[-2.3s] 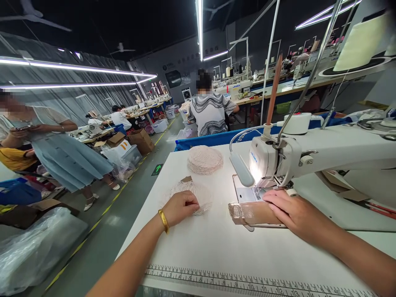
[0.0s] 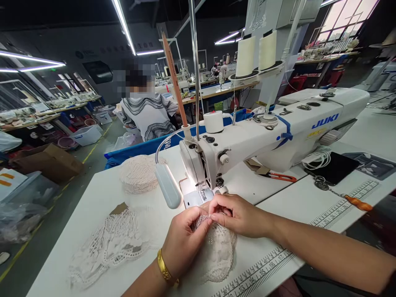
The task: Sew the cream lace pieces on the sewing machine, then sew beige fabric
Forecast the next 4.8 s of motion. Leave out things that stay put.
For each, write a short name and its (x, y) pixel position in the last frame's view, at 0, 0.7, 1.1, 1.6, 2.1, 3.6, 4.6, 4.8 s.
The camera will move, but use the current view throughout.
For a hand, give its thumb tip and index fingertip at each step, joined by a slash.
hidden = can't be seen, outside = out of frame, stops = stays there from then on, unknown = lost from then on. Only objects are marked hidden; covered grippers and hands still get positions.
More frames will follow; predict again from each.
cream lace piece: (217, 247) (218, 250) (218, 249) (219, 248) (217, 242) (211, 222) (202, 206) (204, 207)
left hand: (211, 216)/(208, 226) (212, 218)/(205, 222) (214, 217)/(212, 223) (207, 216)/(207, 217) (206, 213)/(211, 215) (214, 251)/(209, 227) (209, 211)/(202, 218) (208, 215)/(207, 225)
right hand: (212, 217)/(213, 218) (213, 215)/(217, 220) (215, 216)/(218, 220) (211, 206)/(214, 210) (216, 207)/(214, 215) (220, 227)/(215, 213) (212, 198)/(215, 206) (213, 205)/(217, 213)

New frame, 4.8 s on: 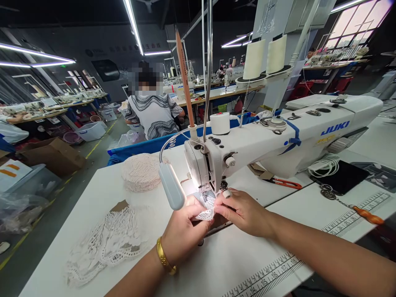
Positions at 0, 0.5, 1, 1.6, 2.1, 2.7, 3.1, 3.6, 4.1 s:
cream lace piece: (206, 210) (206, 212) (204, 205) (203, 202) (201, 201) (199, 198) (195, 192) (194, 190) (194, 186)
left hand: (210, 218)/(208, 228) (209, 226)/(218, 233) (200, 217)/(212, 218) (208, 213)/(213, 221) (203, 217)/(213, 220) (202, 217)/(211, 219) (199, 209)/(209, 212) (200, 205)/(207, 208) (201, 206)/(202, 202)
right hand: (215, 208)/(219, 217) (216, 219)/(224, 225) (213, 216)/(217, 213) (217, 210)/(218, 218) (219, 216)/(219, 222) (220, 211)/(219, 217) (219, 206)/(216, 211) (217, 203)/(210, 201) (216, 198)/(209, 200)

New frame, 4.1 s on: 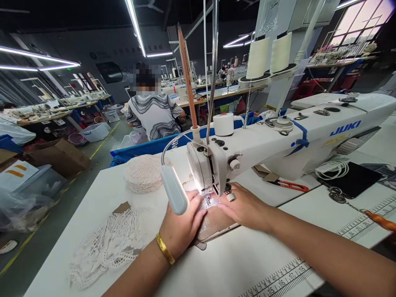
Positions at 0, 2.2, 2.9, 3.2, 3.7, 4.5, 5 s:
cream lace piece: (197, 188) (207, 208) (200, 198) (197, 192) (192, 187) (194, 251) (202, 252)
left hand: (204, 208)/(204, 204) (212, 229)/(221, 235) (204, 214)/(213, 217) (203, 209)/(210, 209) (200, 209)/(198, 200) (195, 222)/(191, 221) (210, 216)/(203, 215)
right hand: (219, 201)/(212, 202) (230, 222)/(227, 231) (227, 211)/(221, 218) (226, 205)/(212, 203) (227, 208)/(220, 213) (217, 233)/(218, 243) (214, 221)/(215, 218)

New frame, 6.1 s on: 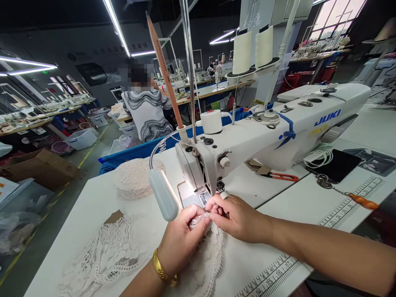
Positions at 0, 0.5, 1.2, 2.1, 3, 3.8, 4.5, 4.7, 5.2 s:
cream lace piece: (205, 254) (207, 254) (207, 255) (209, 251) (205, 242) (202, 208) (199, 207) (198, 208) (202, 211)
left hand: (208, 216)/(204, 224) (209, 217)/(209, 215) (206, 215)/(201, 214) (207, 220)/(212, 219) (202, 214)/(208, 210) (205, 235)/(211, 237) (196, 212)/(202, 218) (198, 211)/(204, 218) (199, 214)/(204, 222)
right hand: (212, 214)/(211, 216) (213, 213)/(214, 218) (213, 213)/(217, 219) (218, 211)/(221, 221) (219, 207)/(217, 214) (217, 214)/(222, 223) (211, 205)/(215, 216) (210, 204)/(216, 215) (211, 210)/(220, 221)

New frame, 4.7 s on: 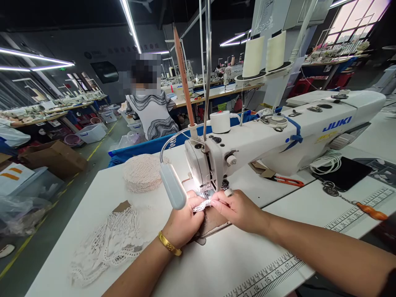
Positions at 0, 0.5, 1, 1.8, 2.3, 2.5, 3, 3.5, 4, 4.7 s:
cream lace piece: (202, 204) (205, 207) (205, 205) (201, 200) (196, 192) (195, 192) (211, 217) (223, 210) (218, 211) (216, 211)
left hand: (201, 207)/(207, 213) (202, 209)/(206, 218) (206, 219)/(217, 223) (203, 217)/(215, 220) (203, 210)/(210, 211) (203, 207)/(210, 210) (198, 202)/(200, 211) (207, 217)/(208, 219) (210, 220)/(216, 215) (208, 220)/(213, 213)
right hand: (214, 201)/(218, 211) (214, 207)/(222, 217) (220, 214)/(225, 222) (224, 211)/(225, 219) (222, 206)/(222, 212) (220, 204)/(220, 209) (223, 193)/(232, 203) (232, 191)/(228, 198) (227, 207)/(222, 212) (227, 209)/(224, 216)

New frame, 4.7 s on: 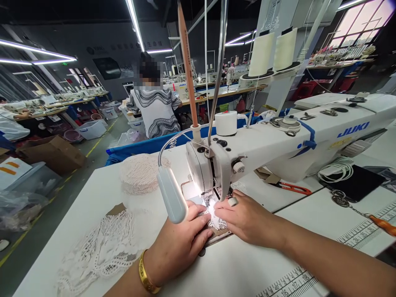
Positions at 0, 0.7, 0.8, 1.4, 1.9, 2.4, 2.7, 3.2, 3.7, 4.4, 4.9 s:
cream lace piece: (217, 219) (218, 218) (218, 218) (215, 214) (213, 209) (215, 201) (238, 185) (228, 271) outside (217, 275) (218, 273)
left hand: (208, 229)/(214, 221) (209, 231)/(217, 226) (209, 229)/(217, 226) (209, 225)/(216, 226) (205, 220)/(212, 220) (201, 212)/(206, 204) (215, 227)/(213, 238) (236, 279)/(233, 252) (214, 279)/(216, 283) (201, 256)/(203, 255) (204, 255)/(206, 249)
right hand: (228, 217)/(226, 224) (229, 215)/(224, 221) (230, 215)/(224, 220) (228, 218)/(221, 225) (228, 215)/(223, 221) (217, 203)/(210, 206) (219, 196)/(216, 203) (234, 285)/(222, 284) (199, 252)/(208, 242) (192, 239)/(204, 231) (195, 234)/(206, 231)

